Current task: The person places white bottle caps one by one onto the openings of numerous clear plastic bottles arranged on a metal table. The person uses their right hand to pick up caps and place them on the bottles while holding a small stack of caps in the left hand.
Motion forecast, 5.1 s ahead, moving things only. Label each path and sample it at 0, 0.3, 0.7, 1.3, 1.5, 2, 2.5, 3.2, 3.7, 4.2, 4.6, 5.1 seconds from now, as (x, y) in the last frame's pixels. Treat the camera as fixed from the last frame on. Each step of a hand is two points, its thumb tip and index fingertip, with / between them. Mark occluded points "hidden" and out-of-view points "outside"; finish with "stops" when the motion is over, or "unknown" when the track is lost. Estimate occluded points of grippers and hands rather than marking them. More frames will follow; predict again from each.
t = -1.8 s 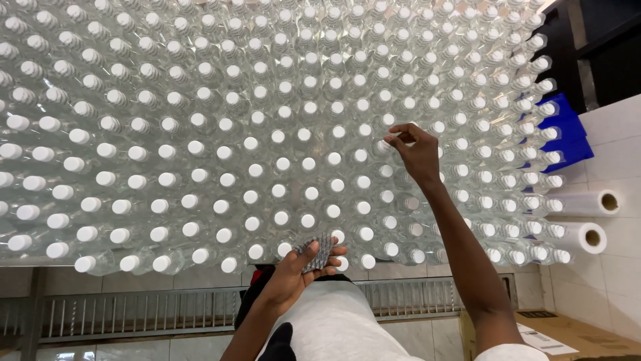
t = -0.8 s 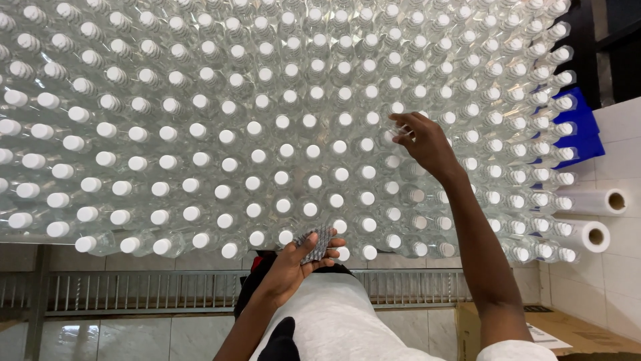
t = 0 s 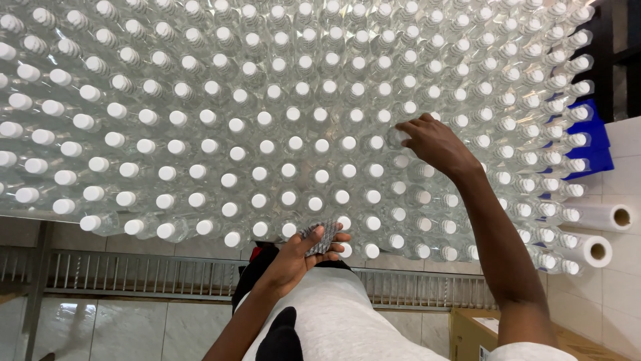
stack of patterned plastic cap seals: (319, 238) (319, 239) (313, 238) (294, 275) (275, 293) (256, 298) (269, 287) (290, 287) (288, 291) (273, 276) (265, 274) (242, 278)
left hand: (320, 227)/(340, 225) (319, 227)/(338, 226) (312, 229)/(334, 226) (298, 272)/(319, 278) (282, 290)/(299, 302) (259, 294)/(282, 295) (271, 281)/(294, 282) (297, 281)/(316, 285) (298, 284)/(312, 298) (277, 272)/(301, 270) (266, 268)/(291, 265) (244, 273)/(273, 270)
right hand: (403, 145)/(398, 131) (402, 146)/(392, 126) (401, 147)/(393, 133) (308, 270)/(310, 252) (295, 291)/(295, 271) (372, 262)/(376, 254) (364, 256)/(372, 257) (324, 286)/(340, 270) (309, 290)/(320, 265) (376, 216)/(372, 204) (369, 228)/(374, 228) (373, 228)/(373, 227)

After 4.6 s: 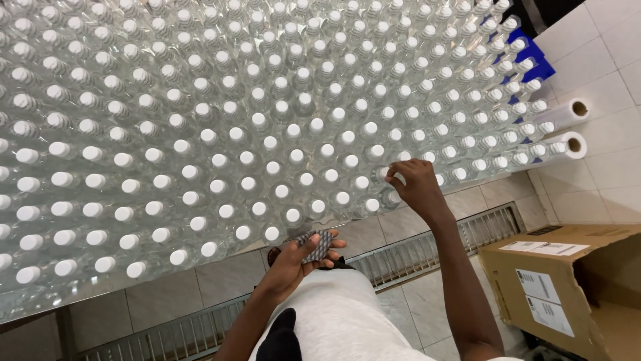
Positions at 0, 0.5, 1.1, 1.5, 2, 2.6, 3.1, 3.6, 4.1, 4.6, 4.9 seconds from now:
stack of patterned plastic cap seals: (317, 246) (299, 256) (299, 270) (308, 259) (310, 237) (336, 223) (342, 223) (333, 220) (322, 222) (326, 228) (326, 231)
clear plastic cap seal: hidden hidden hidden (337, 214) (374, 150) (378, 153) (381, 148) hidden hidden hidden hidden
clear plastic cap seal: hidden hidden hidden hidden hidden hidden hidden (363, 140) (370, 130) stops
left hand: (317, 237)/(335, 232) (300, 248)/(321, 242) (307, 259)/(328, 266) (308, 249)/(332, 246) (305, 224)/(325, 218) (332, 211)/(350, 207) (344, 208)/(361, 211) (332, 208)/(351, 206) (319, 211)/(338, 206) (325, 213)/(343, 211) (326, 218)/(343, 215)
right hand: (386, 180)/(390, 177) (388, 180)/(388, 178) (309, 270)/(309, 250) (346, 217)/(342, 200) (380, 151)/(375, 145) (378, 164)/(379, 156) (350, 218)/(348, 205) (370, 142)/(363, 131) (371, 135)/(370, 127) (375, 137)/(374, 134) (375, 139)/(365, 119)

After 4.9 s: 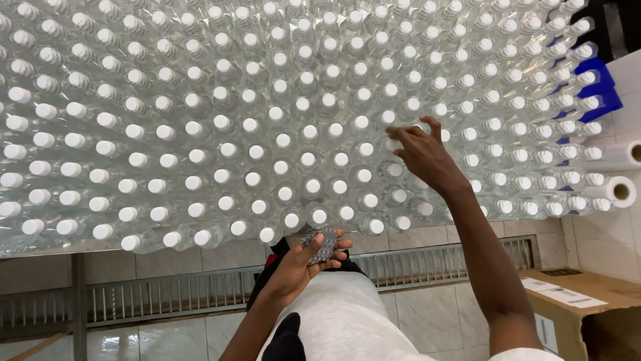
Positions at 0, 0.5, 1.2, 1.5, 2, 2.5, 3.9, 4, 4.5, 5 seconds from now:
stack of patterned plastic cap seals: (319, 247) (305, 249) (301, 258) (276, 282) (259, 280) (270, 266) (291, 261) (285, 257) (286, 252) (298, 254)
clear plastic cap seal: hidden hidden hidden hidden hidden hidden (341, 222) (363, 196) (372, 201) (370, 207)
left hand: (322, 236)/(341, 232) (303, 239)/(325, 233) (307, 246)/(330, 253) (282, 274)/(299, 288) (260, 272)/(288, 274) (272, 257)/(297, 261) (292, 252)/(317, 253) (286, 249)/(311, 249) (283, 242)/(309, 241) (298, 242)/(322, 244)
right hand: (395, 155)/(388, 133) (397, 156)/(383, 143) (311, 258)/(314, 233) (292, 276)/(295, 263) (379, 229)/(385, 219) (370, 231)/(378, 230) (350, 225)/(352, 212) (366, 200)/(366, 188) (369, 211)/(371, 208) (365, 211)/(370, 198)

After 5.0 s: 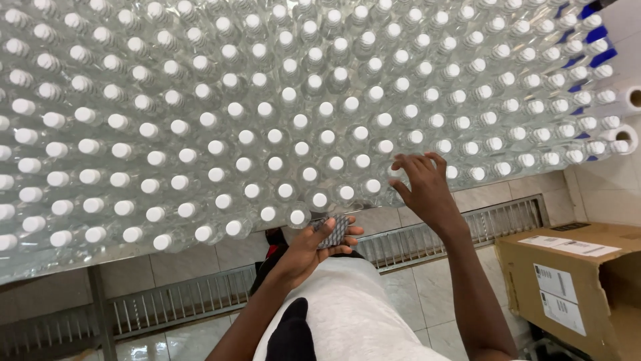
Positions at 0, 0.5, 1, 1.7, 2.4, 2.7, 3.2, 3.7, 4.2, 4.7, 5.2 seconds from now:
stack of patterned plastic cap seals: (332, 231) (350, 237) (337, 232) (313, 231) (297, 246) (299, 245) (311, 202) (322, 194) (319, 193) (312, 197) (306, 199)
left hand: (332, 219)/(352, 219) (352, 224)/(371, 233) (338, 223)/(358, 218) (312, 219)/(336, 216) (306, 231)/(325, 246) (304, 234)/(329, 242) (307, 192)/(333, 197) (319, 182)/(346, 191) (316, 183)/(336, 183) (309, 186)/(334, 188) (302, 189)/(328, 189)
right hand: (389, 182)/(393, 168) (361, 225)/(361, 214) (385, 137)/(378, 126) (385, 156)/(389, 156) (303, 245)/(302, 227) (312, 234)/(309, 218) (384, 109)/(377, 105) (384, 120)/(387, 112) (388, 109)/(389, 115) (389, 127)/(388, 119) (390, 133)/(377, 118)

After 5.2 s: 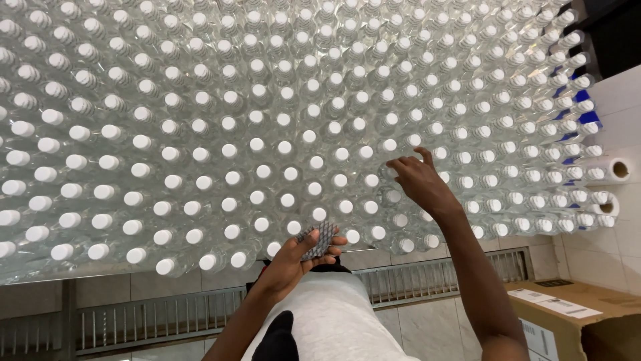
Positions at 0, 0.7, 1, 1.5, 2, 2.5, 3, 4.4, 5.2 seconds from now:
stack of patterned plastic cap seals: (319, 241) (338, 242) (335, 241) (318, 236) (314, 240) (310, 245) (328, 255) (322, 260) (335, 255)
left hand: (317, 232)/(339, 232) (342, 232)/(360, 241) (339, 231)/(360, 235) (317, 226)/(336, 221) (312, 227)/(332, 221) (309, 233)/(330, 228) (336, 242)/(353, 251) (328, 250)/(345, 251) (344, 248)/(361, 252)
right hand: (398, 182)/(388, 167) (349, 235)/(346, 217) (355, 224)/(348, 207) (389, 143)/(381, 136) (392, 154)/(392, 151) (391, 153)/(391, 155) (335, 256)/(337, 234) (378, 242)/(382, 241) (343, 257)/(346, 240)

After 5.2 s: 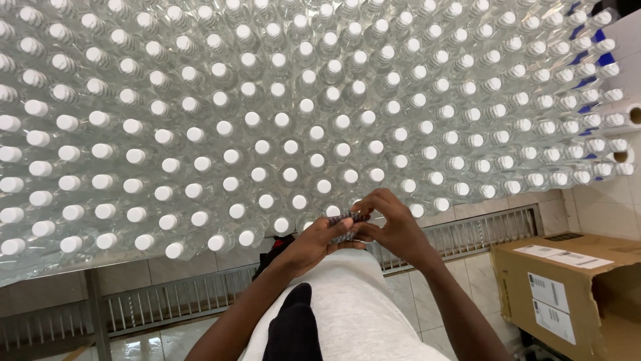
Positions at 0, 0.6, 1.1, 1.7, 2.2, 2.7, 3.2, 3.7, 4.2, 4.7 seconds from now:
stack of patterned plastic cap seals: (344, 228) (336, 225) (321, 223) (325, 224) (337, 216) (347, 225) (331, 216) (328, 216) (332, 208) (339, 216)
clear plastic cap seal: hidden (365, 197) (375, 174) (376, 176) (375, 175) hidden hidden hidden hidden hidden
left hand: (353, 219)/(370, 223) (339, 217)/(357, 217) (325, 213)/(341, 209) (329, 215)/(347, 211) (339, 204)/(358, 203) (354, 213)/(370, 220) (333, 205)/(352, 203) (329, 206)/(348, 203) (334, 196)/(353, 195) (345, 203)/(364, 210)
right hand: (352, 229)/(354, 212) (366, 202)/(365, 185) (378, 176)/(371, 171) (379, 187)/(371, 174) (375, 188)/(369, 172) (360, 218)/(355, 195) (375, 143)/(364, 137) (375, 159)/(380, 156) (361, 188)/(363, 170) (355, 202)/(347, 185)

